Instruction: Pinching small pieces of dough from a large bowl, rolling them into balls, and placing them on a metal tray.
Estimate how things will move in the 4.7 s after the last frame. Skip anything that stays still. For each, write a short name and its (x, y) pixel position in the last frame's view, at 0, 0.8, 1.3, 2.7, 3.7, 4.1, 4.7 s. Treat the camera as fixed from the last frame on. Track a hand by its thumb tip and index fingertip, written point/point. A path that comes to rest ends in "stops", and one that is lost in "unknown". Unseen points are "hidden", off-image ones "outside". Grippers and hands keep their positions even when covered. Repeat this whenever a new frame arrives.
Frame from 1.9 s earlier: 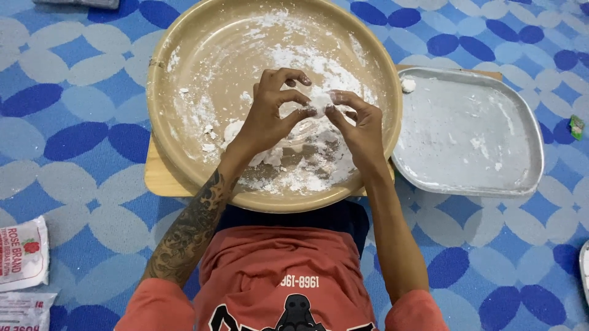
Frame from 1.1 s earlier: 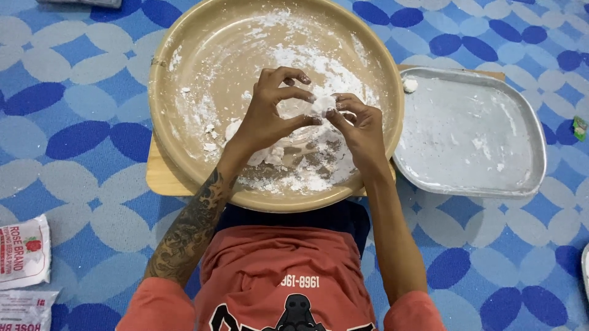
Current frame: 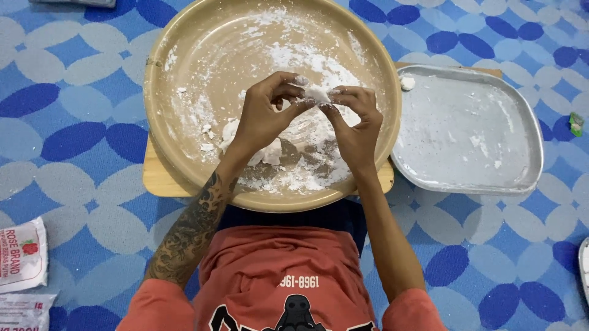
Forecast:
right hand: (321, 104)/(327, 100) (319, 103)/(324, 100) (315, 104)/(322, 103) (322, 99)/(326, 100) (330, 104)/(340, 106) (319, 110)/(324, 108) (320, 112)/(324, 112)

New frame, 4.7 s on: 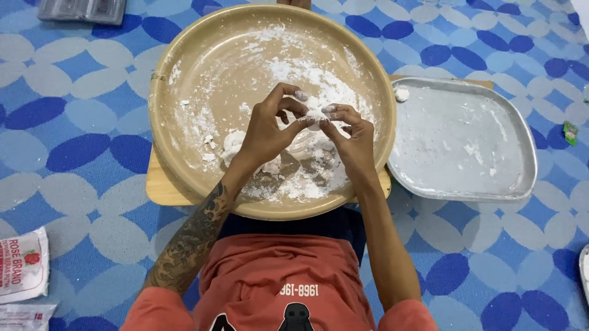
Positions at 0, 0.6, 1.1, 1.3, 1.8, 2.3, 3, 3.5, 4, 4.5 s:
small white dough ball: (316, 114) (317, 111) (318, 114) (318, 115) (317, 117) (320, 115) (317, 113) (353, 104) (432, 94) (416, 94)
left hand: (311, 121)/(302, 96) (311, 118)/(302, 93) (311, 120)/(305, 93) (310, 118)/(306, 93) (310, 117)/(301, 88) (311, 120)/(304, 91) (310, 118)/(301, 92) (342, 105)/(342, 99) (409, 88)/(411, 82) (397, 86)/(402, 85)
right hand: (317, 120)/(321, 121) (320, 121)/(324, 115) (319, 121)/(325, 113) (315, 124)/(322, 116) (315, 121)/(318, 115) (319, 118)/(322, 113) (314, 120)/(320, 112) (353, 108)/(357, 104) (439, 97)/(441, 90) (421, 94)/(426, 88)

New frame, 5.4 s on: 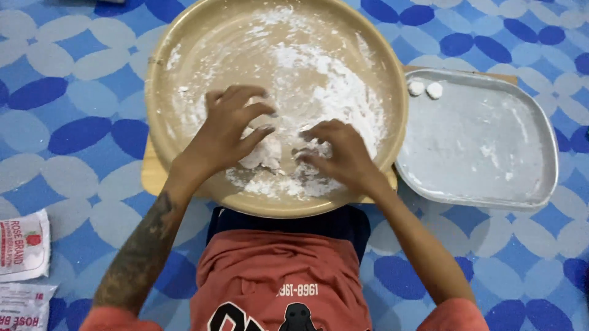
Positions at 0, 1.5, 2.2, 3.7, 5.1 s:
large white dough lump: (258, 150) (258, 114) (237, 78) (255, 135) (250, 136)
left hand: (271, 130)/(271, 118) (238, 137)/(202, 76) (171, 120)/(168, 89) (198, 150)/(203, 145) (232, 143)/(234, 122)
right hand: (301, 158)/(306, 142) (251, 123)/(248, 78) (234, 93)/(228, 53) (252, 125)/(265, 103) (258, 157)/(253, 112)

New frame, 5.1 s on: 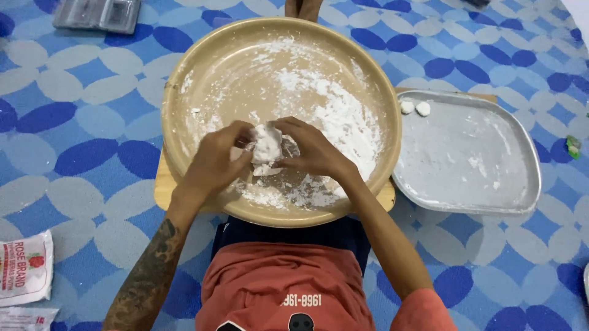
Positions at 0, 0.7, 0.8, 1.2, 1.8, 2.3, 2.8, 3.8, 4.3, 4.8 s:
left hand: (251, 154)/(254, 133) (247, 156)/(245, 119) (255, 161)/(247, 116) (263, 162)/(261, 129) (259, 159)/(260, 131) (259, 157)/(263, 131) (269, 154)/(264, 118) (273, 157)/(267, 136) stops
right hand: (275, 166)/(270, 125) (276, 167)/(272, 131) (275, 159)/(272, 127) (276, 149)/(275, 136) (282, 140)/(277, 137) (286, 143)/(280, 135) (287, 150)/(284, 144) (291, 153)/(289, 136) (287, 150)/(291, 137) (300, 142)/(299, 130)

